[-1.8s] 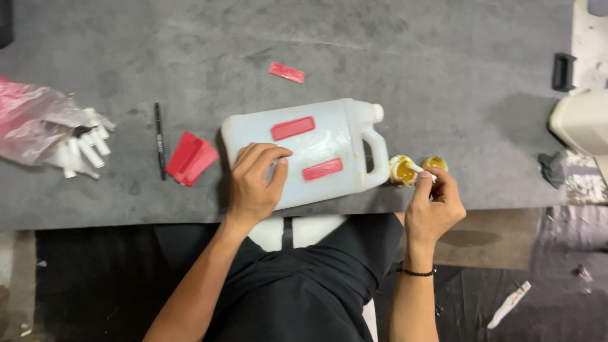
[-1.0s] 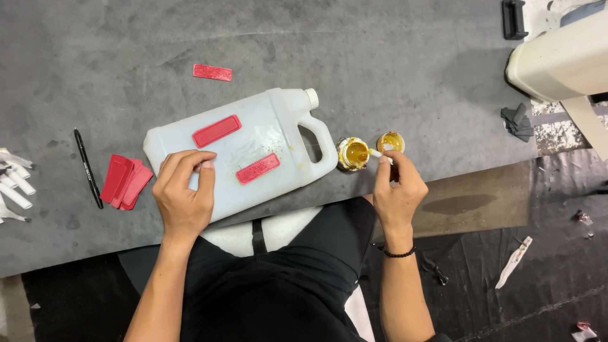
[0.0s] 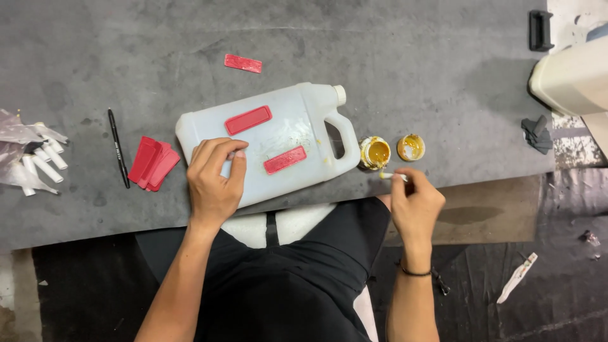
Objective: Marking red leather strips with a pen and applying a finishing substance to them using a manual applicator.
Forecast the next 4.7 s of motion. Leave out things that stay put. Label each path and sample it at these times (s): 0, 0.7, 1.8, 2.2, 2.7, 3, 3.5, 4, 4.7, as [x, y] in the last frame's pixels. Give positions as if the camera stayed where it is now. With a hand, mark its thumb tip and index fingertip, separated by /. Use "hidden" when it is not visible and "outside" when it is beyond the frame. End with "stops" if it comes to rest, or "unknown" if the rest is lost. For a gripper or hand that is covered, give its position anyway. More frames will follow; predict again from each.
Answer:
white glue applicator brush: [392, 177] [298, 160] [303, 151] [306, 152] [301, 158] [284, 163] [303, 160] [306, 158] [324, 163]
left hand: [238, 149]/[246, 147] [235, 149]/[242, 146] [232, 149]/[241, 147] [232, 148]/[240, 146] [232, 149]/[241, 147] [232, 149]/[241, 147] [233, 149]/[241, 146] [233, 148]/[242, 145] [249, 161]/[254, 161]
right hand: [400, 175]/[399, 171] [307, 161]/[305, 153] [308, 153]/[304, 149] [313, 155]/[309, 153] [305, 164]/[302, 162] [292, 168]/[288, 166] [311, 163]/[308, 159] [311, 163]/[309, 161] [333, 166]/[332, 161]

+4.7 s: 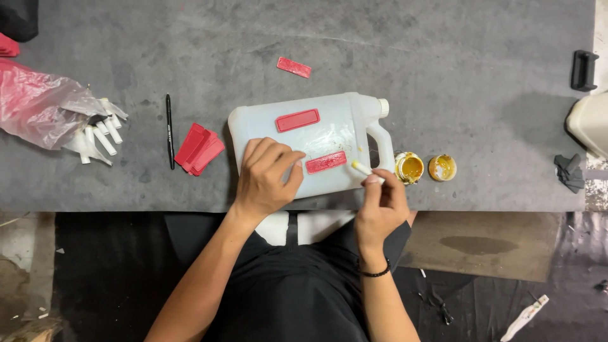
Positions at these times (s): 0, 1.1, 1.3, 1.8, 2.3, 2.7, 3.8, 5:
white glue applicator brush: [366, 171] [374, 157] [374, 156] [374, 157] [386, 158] [387, 142] [388, 146] [400, 183]
red leather strip: [326, 162] [329, 166] [330, 166] [342, 174] [316, 125] [288, 78] stops
red leather strip: [297, 120] [297, 120] [297, 120] [297, 120] [297, 120] [297, 120] [297, 120] [323, 150]
left hand: [298, 159]/[302, 159] [306, 169]/[310, 170] [308, 170]/[311, 170] [321, 181]/[325, 179] [291, 130]/[293, 122] [270, 73]/[274, 74] [257, 69]/[268, 70] [322, 150]/[320, 141]
right hand: [375, 175]/[374, 170] [383, 163]/[386, 156] [383, 163]/[385, 157] [383, 164]/[386, 157] [396, 165]/[398, 158] [398, 151]/[396, 146] [398, 154]/[398, 149] [410, 190]/[413, 183]

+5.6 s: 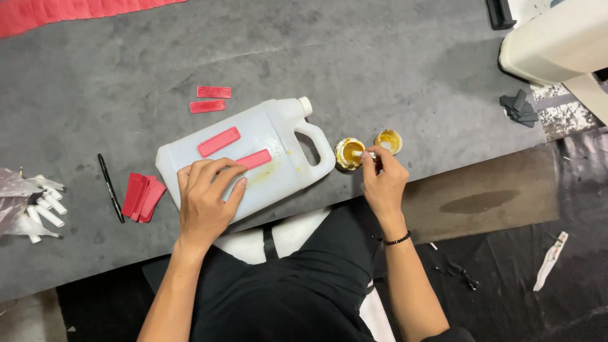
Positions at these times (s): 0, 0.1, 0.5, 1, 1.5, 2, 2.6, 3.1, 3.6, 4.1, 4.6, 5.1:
white glue applicator brush: [364, 154] [361, 149] [375, 149] [371, 169] [384, 152] [259, 169] [256, 168] [248, 162] [235, 174] [261, 155] [264, 159] [261, 152]
left hand: [245, 177]/[245, 172] [244, 177]/[245, 172] [244, 177]/[246, 172] [241, 178]/[242, 170] [224, 174]/[230, 171] [214, 173]/[220, 170] [203, 171]/[212, 169] stops
right hand: [366, 152]/[366, 150] [363, 148]/[363, 146] [380, 148]/[380, 146] [380, 167]/[379, 164] [394, 153]/[397, 150] [268, 170]/[268, 163] [260, 169]/[259, 167] [251, 166]/[250, 164] [243, 173]/[241, 170] [268, 152]/[266, 153] [270, 159]/[268, 159] [266, 152]/[263, 151]

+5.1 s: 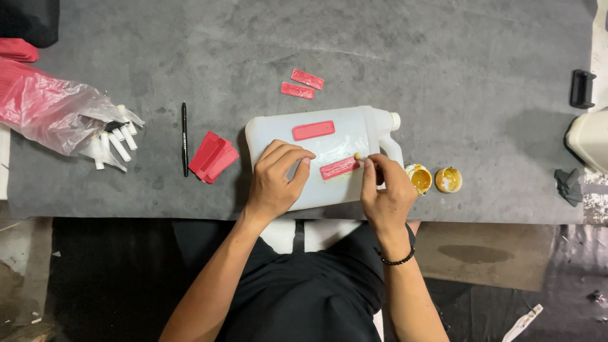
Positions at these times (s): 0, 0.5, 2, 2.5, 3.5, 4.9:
white glue applicator brush: [362, 159] [324, 172] [329, 170] [360, 162] [392, 177] [465, 209]
right hand: [367, 160]/[365, 158] [332, 171]/[330, 169] [339, 170]/[337, 168] [366, 164]/[363, 162] [403, 178]/[401, 175] [474, 213]/[478, 212]

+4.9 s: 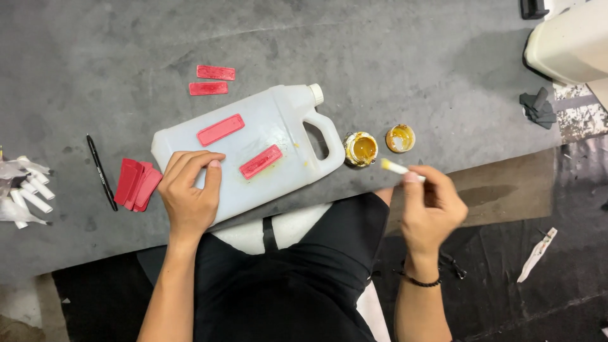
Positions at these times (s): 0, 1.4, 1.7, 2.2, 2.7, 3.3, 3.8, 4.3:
white glue applicator brush: [400, 170] [248, 171] [267, 152] [276, 155] [265, 167] [237, 176] [230, 173] [236, 170]
left hand: [211, 158]/[223, 159] [203, 162]/[212, 162] stops
right hand: [411, 172]/[413, 170] [255, 174]/[252, 172] [274, 152]/[272, 152] [283, 151]/[281, 152] [276, 166]/[273, 167] [248, 175]/[246, 172] [241, 169]/[237, 169] [245, 170]/[240, 172]

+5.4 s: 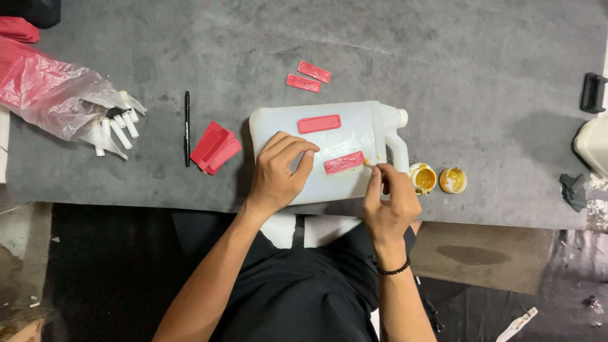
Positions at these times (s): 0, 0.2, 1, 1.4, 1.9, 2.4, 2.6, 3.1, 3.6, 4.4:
white glue applicator brush: [371, 165] [345, 173] [385, 177] [395, 161] [394, 160] [406, 155] [400, 148] [406, 145] [410, 163] [449, 196]
red leather strip: [344, 162] [344, 162] [344, 162] [349, 168] [355, 169] [340, 109] [324, 61] [318, 54] [323, 51] [323, 51]
red leather strip: [318, 123] [318, 123] [318, 123] [318, 123] [318, 123] [318, 123] [318, 123] [318, 123] [319, 124] [352, 168]
left hand: [309, 149]/[317, 151] [309, 149]/[317, 151] [323, 166]/[327, 163] [325, 171]/[329, 169] [334, 178]/[338, 177] [316, 110]/[320, 100] [308, 54]/[312, 49] [289, 43]/[302, 47] [316, 129]/[313, 108] [348, 178]/[348, 157]
right hand: [375, 169]/[372, 166] [356, 176]/[354, 175] [396, 178]/[392, 176] [410, 166]/[406, 164] [409, 165]/[406, 162] [421, 162]/[419, 158] [417, 154]/[415, 152] [420, 151]/[415, 149] [424, 168]/[421, 166] [451, 201]/[456, 195]

